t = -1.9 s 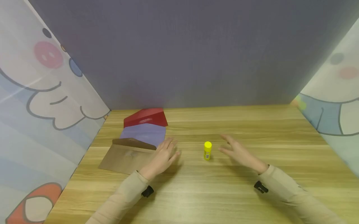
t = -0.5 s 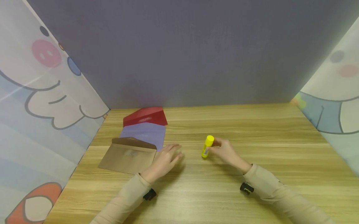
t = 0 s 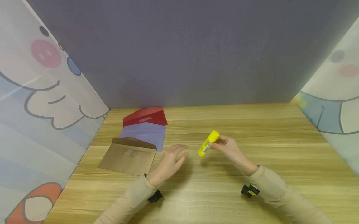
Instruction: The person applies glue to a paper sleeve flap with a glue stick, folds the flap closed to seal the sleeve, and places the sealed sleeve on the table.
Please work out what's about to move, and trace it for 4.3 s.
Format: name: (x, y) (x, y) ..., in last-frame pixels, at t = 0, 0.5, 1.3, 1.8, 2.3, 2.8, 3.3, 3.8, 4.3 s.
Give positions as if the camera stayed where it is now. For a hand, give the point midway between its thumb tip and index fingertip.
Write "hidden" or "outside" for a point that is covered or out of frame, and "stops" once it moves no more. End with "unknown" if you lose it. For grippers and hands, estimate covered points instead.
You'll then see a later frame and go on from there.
yellow glue stick: (206, 147) (209, 154) (209, 154) (212, 151) (217, 150) (223, 148) stops
yellow glue stick cap: (214, 136) (209, 139) (199, 153) (193, 151) (181, 152) (167, 157) (148, 168) (121, 171) (114, 180)
left hand: (188, 152) (194, 147) (201, 156) (195, 155) (182, 155) (167, 162) (146, 172) (117, 176) (111, 185)
right hand: (210, 144) (208, 148) (205, 156) (211, 153) (215, 152) (219, 150) (219, 150) stops

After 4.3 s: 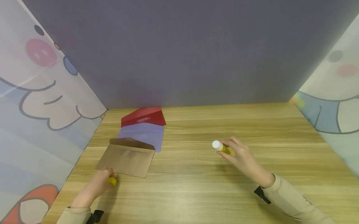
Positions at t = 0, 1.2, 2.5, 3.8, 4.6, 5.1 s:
yellow glue stick: (223, 148) (220, 146) (211, 144) stops
left hand: (108, 187) (149, 160) (205, 156) stops
right hand: (221, 150) (220, 151) (215, 141) stops

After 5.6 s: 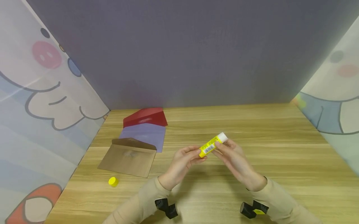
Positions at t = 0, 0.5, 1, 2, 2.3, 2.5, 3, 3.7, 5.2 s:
left hand: (202, 153) (202, 156) (203, 158) (204, 159) (204, 159) (203, 157) (203, 159) (204, 159) (205, 162)

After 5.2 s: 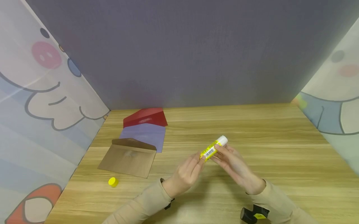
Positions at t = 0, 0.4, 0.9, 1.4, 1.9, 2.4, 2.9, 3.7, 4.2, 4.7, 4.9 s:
yellow glue stick: (213, 149) (214, 151) (220, 151) (226, 153) (231, 153) (236, 153) stops
brown paper envelope: (128, 157) (128, 157) (128, 157) (128, 157) (128, 157) (128, 157) (127, 159) (131, 156) (140, 154) (165, 149) (175, 147)
left hand: (205, 163) (208, 167) (192, 170) (159, 151) (132, 138) (117, 140) (115, 143) (115, 142) (121, 139) (145, 134) (156, 132)
right hand: (215, 146) (216, 147) (222, 148) (228, 149) (232, 148) (236, 149) (234, 150) (235, 150) stops

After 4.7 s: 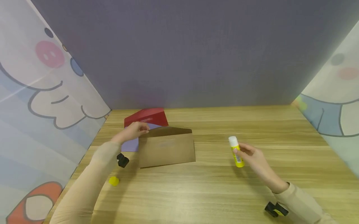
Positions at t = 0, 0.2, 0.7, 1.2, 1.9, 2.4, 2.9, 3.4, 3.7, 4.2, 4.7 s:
yellow glue stick: (236, 152) (236, 152) (238, 152) (237, 152) (236, 152) (236, 149) (234, 145) (230, 142) (227, 138) (217, 133) (205, 134)
brown paper envelope: (167, 147) (176, 146) (197, 146) (201, 148) stops
left hand: (146, 133) (157, 132) (179, 130) (185, 133) (184, 135) (187, 142) (189, 149) stops
right hand: (238, 148) (238, 148) (239, 148) (239, 148) (239, 148) (238, 144) (235, 142) (232, 141) (230, 136) (217, 132) (204, 134)

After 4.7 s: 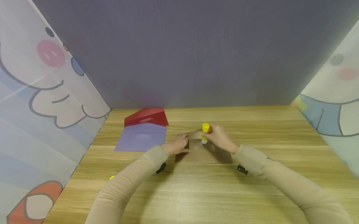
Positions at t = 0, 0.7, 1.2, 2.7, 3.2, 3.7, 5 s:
yellow glue stick: (205, 133) (198, 137) (196, 138) (208, 138) (198, 138) (198, 138) (213, 138)
right hand: (204, 134) (196, 137) (195, 140) (207, 140) (197, 138) (196, 138) (215, 141)

